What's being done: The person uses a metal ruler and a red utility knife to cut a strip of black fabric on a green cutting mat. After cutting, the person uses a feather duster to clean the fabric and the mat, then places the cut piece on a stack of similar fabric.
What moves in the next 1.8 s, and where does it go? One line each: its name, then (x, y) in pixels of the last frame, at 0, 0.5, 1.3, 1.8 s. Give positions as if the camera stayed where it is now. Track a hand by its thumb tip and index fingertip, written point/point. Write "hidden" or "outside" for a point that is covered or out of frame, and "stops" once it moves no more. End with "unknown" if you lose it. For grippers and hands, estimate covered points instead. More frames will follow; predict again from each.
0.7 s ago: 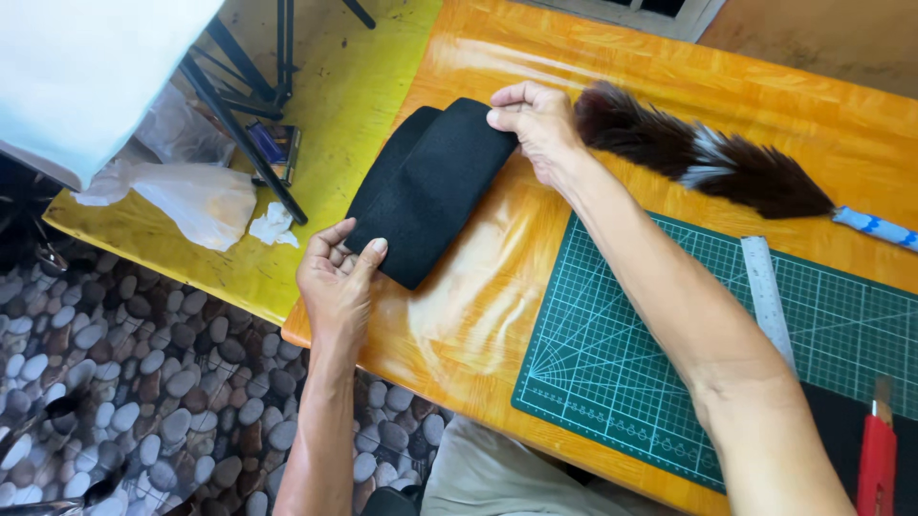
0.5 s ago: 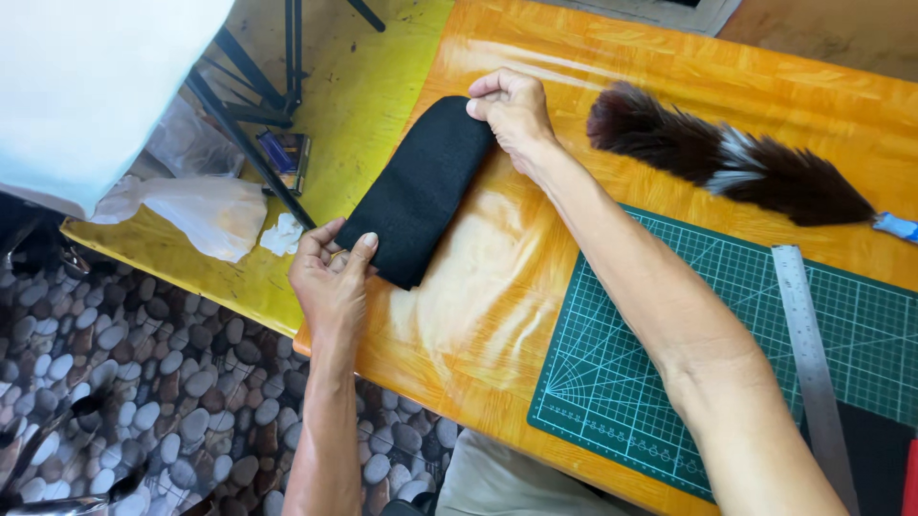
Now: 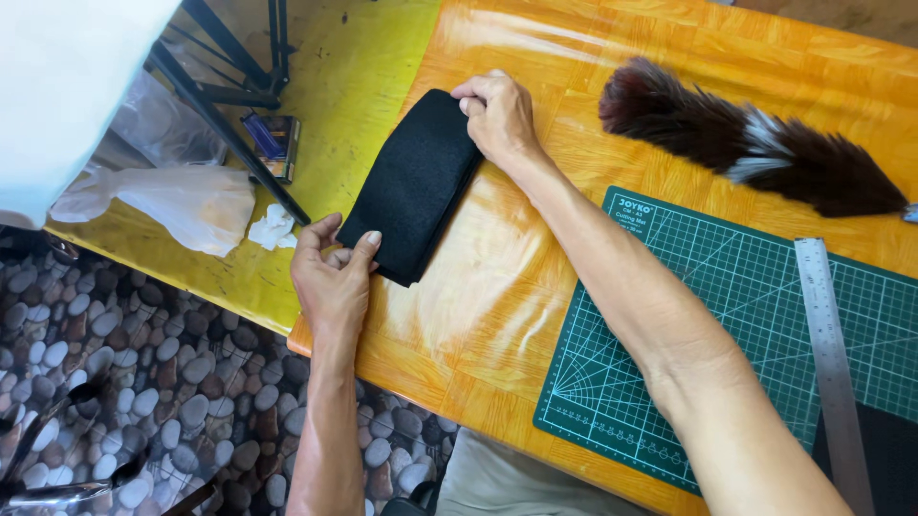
left hand: (375, 235)/(342, 219) (373, 250)/(357, 221) (711, 424)/(709, 384) (758, 512)/(768, 476)
right hand: (467, 102)/(452, 95) (490, 111)/(485, 92) outside outside

